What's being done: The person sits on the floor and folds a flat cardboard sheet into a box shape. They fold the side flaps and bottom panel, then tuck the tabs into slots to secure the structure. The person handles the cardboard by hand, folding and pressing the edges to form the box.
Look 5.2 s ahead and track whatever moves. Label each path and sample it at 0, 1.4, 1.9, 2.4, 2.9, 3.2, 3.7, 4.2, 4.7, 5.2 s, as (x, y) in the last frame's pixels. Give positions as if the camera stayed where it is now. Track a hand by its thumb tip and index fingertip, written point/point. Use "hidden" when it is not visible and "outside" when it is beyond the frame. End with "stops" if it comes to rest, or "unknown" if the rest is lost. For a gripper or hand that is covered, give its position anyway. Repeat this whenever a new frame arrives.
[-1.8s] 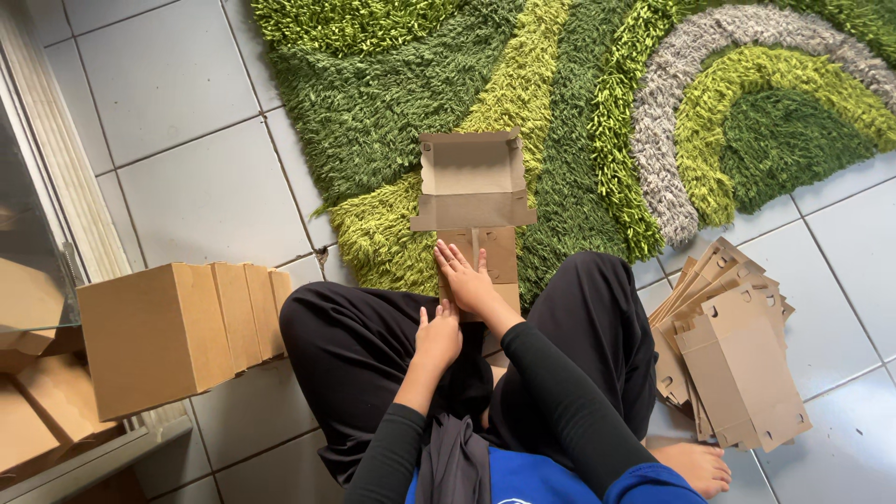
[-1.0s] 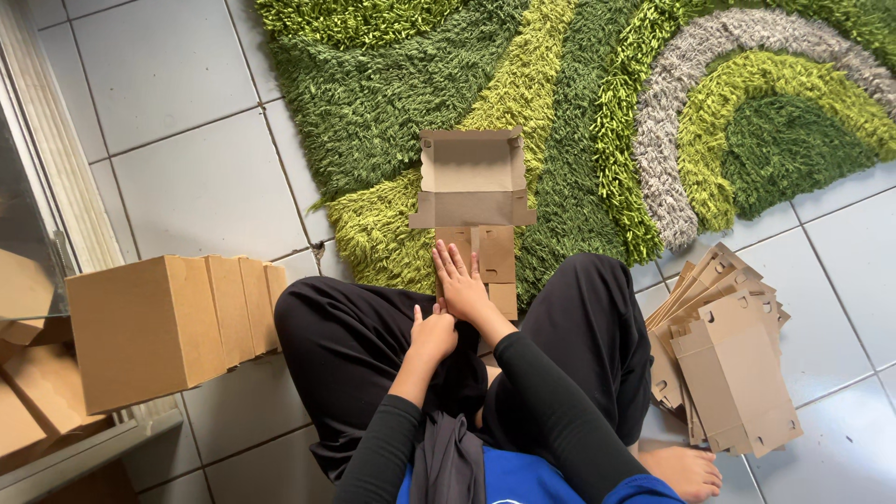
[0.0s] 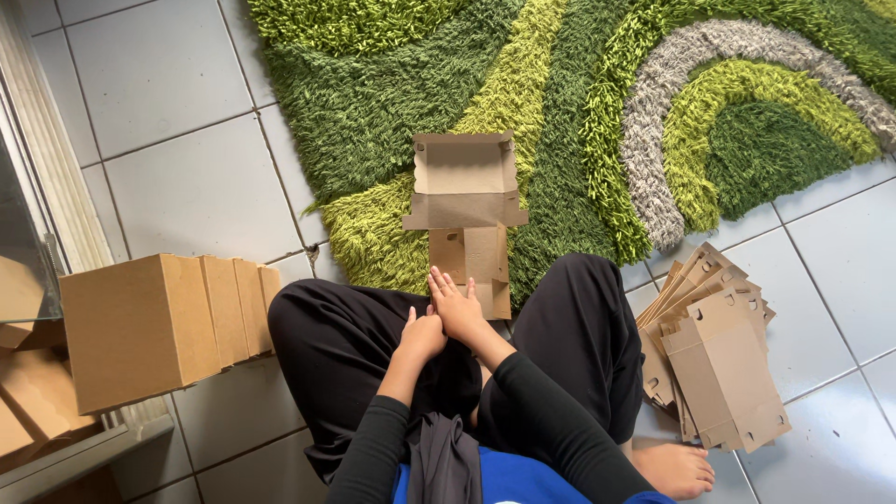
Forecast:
left hand: (446, 332)/(437, 319) (445, 327)/(450, 318) (443, 329)/(446, 315) (442, 329)/(445, 303) stops
right hand: (432, 308)/(429, 276) (440, 299)/(429, 252) (445, 311)/(433, 283) (491, 274)/(469, 273) (516, 249)/(528, 223) (499, 258)/(485, 218) (498, 255)/(486, 208) (495, 240)/(486, 198) (486, 275)/(481, 233) (444, 265)/(475, 220)

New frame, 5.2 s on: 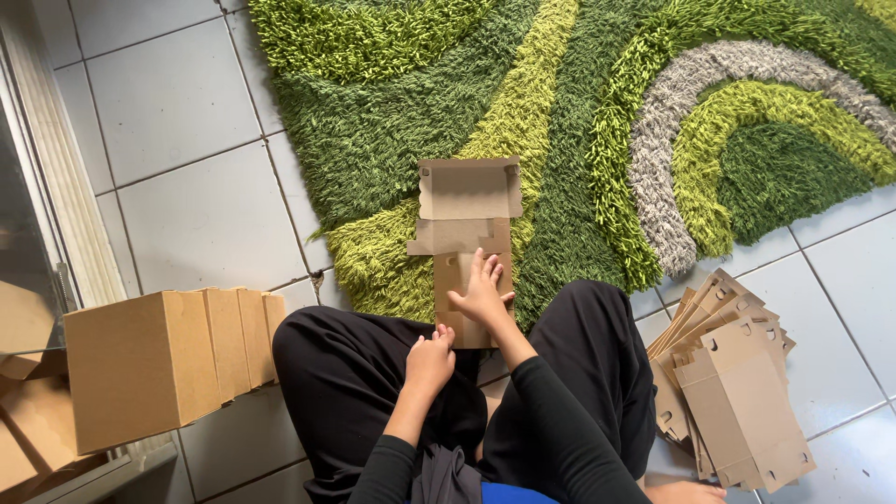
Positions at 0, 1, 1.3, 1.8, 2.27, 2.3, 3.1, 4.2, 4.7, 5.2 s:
left hand: (448, 352)/(452, 332) (445, 288)/(447, 237) (430, 268)/(441, 226) (431, 291)/(441, 269) (430, 303)/(422, 298) (428, 305)/(421, 299) (439, 327)/(435, 320) (444, 332)/(437, 332) stops
right hand: (449, 295)/(480, 250) (460, 299)/(484, 260) (461, 300)/(484, 260) (459, 302)/(472, 269) (432, 369)/(422, 322) (434, 371)/(422, 322) (448, 349)/(466, 354) (448, 340)/(451, 330) stops

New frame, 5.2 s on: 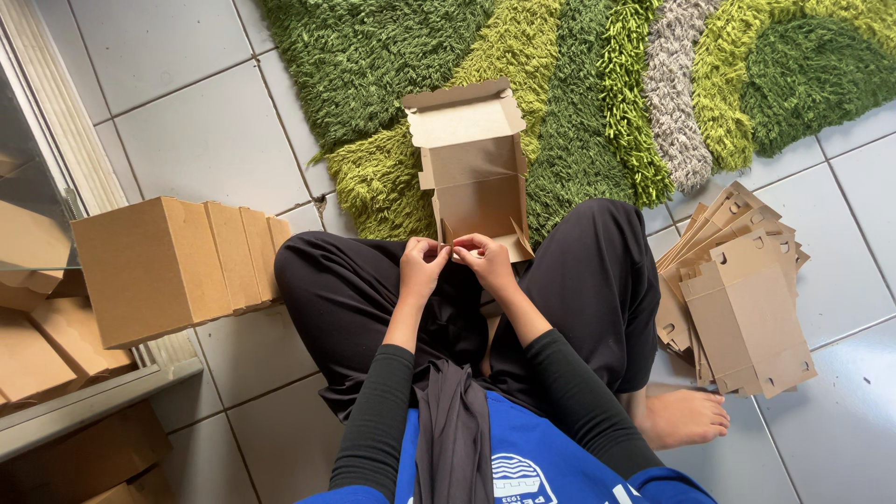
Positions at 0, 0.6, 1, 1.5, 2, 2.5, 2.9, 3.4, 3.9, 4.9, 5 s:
brown cardboard box blank with lid: (470, 174) (472, 174) (475, 170) (475, 170) (474, 171) (475, 171) (472, 168) (459, 174) (447, 175) stops
left hand: (450, 249)/(443, 248) (454, 253)/(449, 247) (454, 254)/(454, 250) (453, 253)/(456, 248) (451, 251)/(455, 244) (445, 252)/(450, 241) (434, 245)/(446, 242) (436, 252)/(442, 260) (471, 252)/(463, 250) (476, 250)/(474, 247) (476, 248)/(473, 245)
right hand: (453, 251)/(452, 244) (456, 248)/(454, 239) (458, 247)/(455, 232) (462, 243)/(462, 235) (462, 243)/(463, 233) (447, 256)/(447, 240) (505, 216)/(497, 210) (504, 228)/(514, 224) (476, 240)/(487, 232) (479, 233)/(485, 229) (481, 233)/(483, 231)

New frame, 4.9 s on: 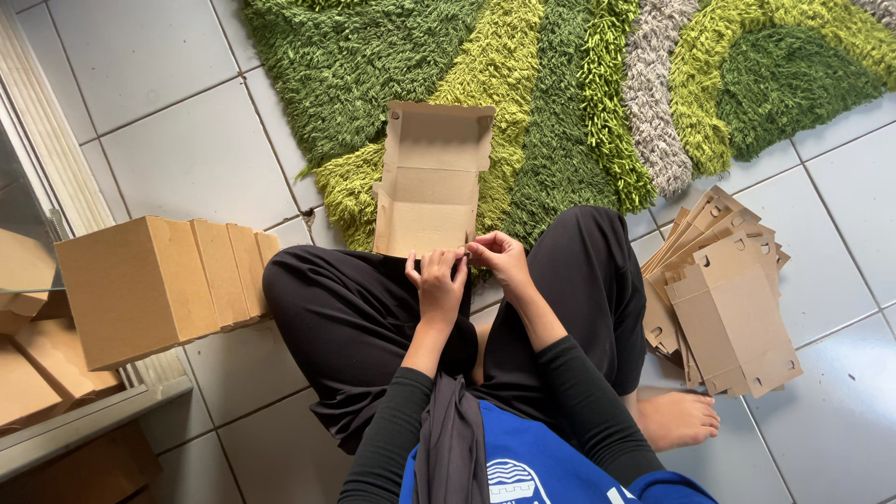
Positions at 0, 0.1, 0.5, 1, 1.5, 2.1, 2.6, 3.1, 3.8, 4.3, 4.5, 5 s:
brown cardboard box blank with lid: (433, 183) (432, 183) (435, 186) (441, 189) (443, 184) (443, 181) (444, 184) (439, 193) (443, 198) (446, 197) (445, 196) (442, 187)
left hand: (465, 260)/(462, 257) (464, 258)/(461, 255) (476, 274)/(468, 263) (408, 264)/(409, 241) (397, 209)/(395, 205) (404, 211)/(403, 210) (397, 211)/(399, 214) (397, 209)/(395, 213) (402, 211)/(398, 211) (401, 210)/(400, 214) (400, 209)/(399, 212) (402, 201)/(401, 201)
right hand: (467, 243)/(473, 239) (469, 243)/(471, 241) (468, 246)/(473, 242) (480, 257)/(487, 266) (486, 235)/(496, 265) (392, 171)/(407, 174) (413, 170)/(414, 165) (403, 202)/(407, 194) (403, 204)/(408, 201) (410, 212)/(412, 208) (411, 208)/(407, 222) (523, 180)/(518, 184)

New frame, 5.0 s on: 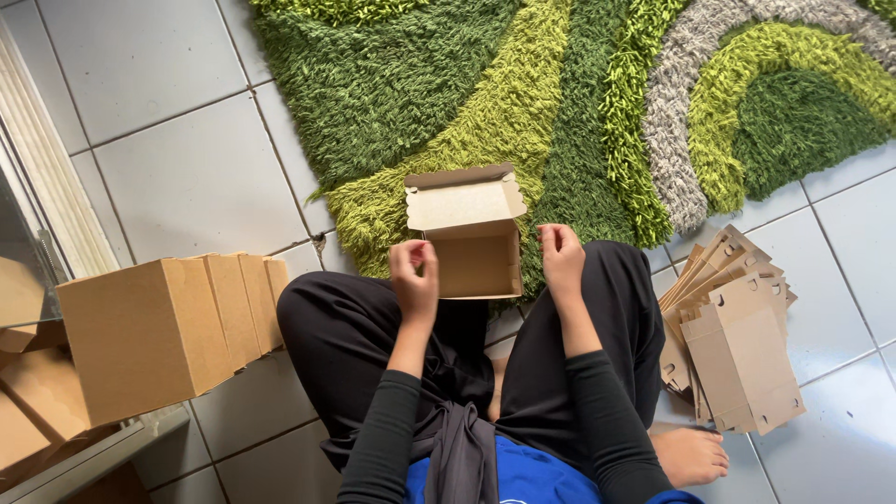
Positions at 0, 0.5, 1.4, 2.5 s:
left hand: (425, 246)/(424, 245) (522, 265)/(517, 234) (519, 274)/(526, 251) (485, 298)/(488, 302)
right hand: (548, 225)/(541, 228) (522, 245)/(522, 242) (525, 233)/(526, 233) (524, 231)/(517, 228)

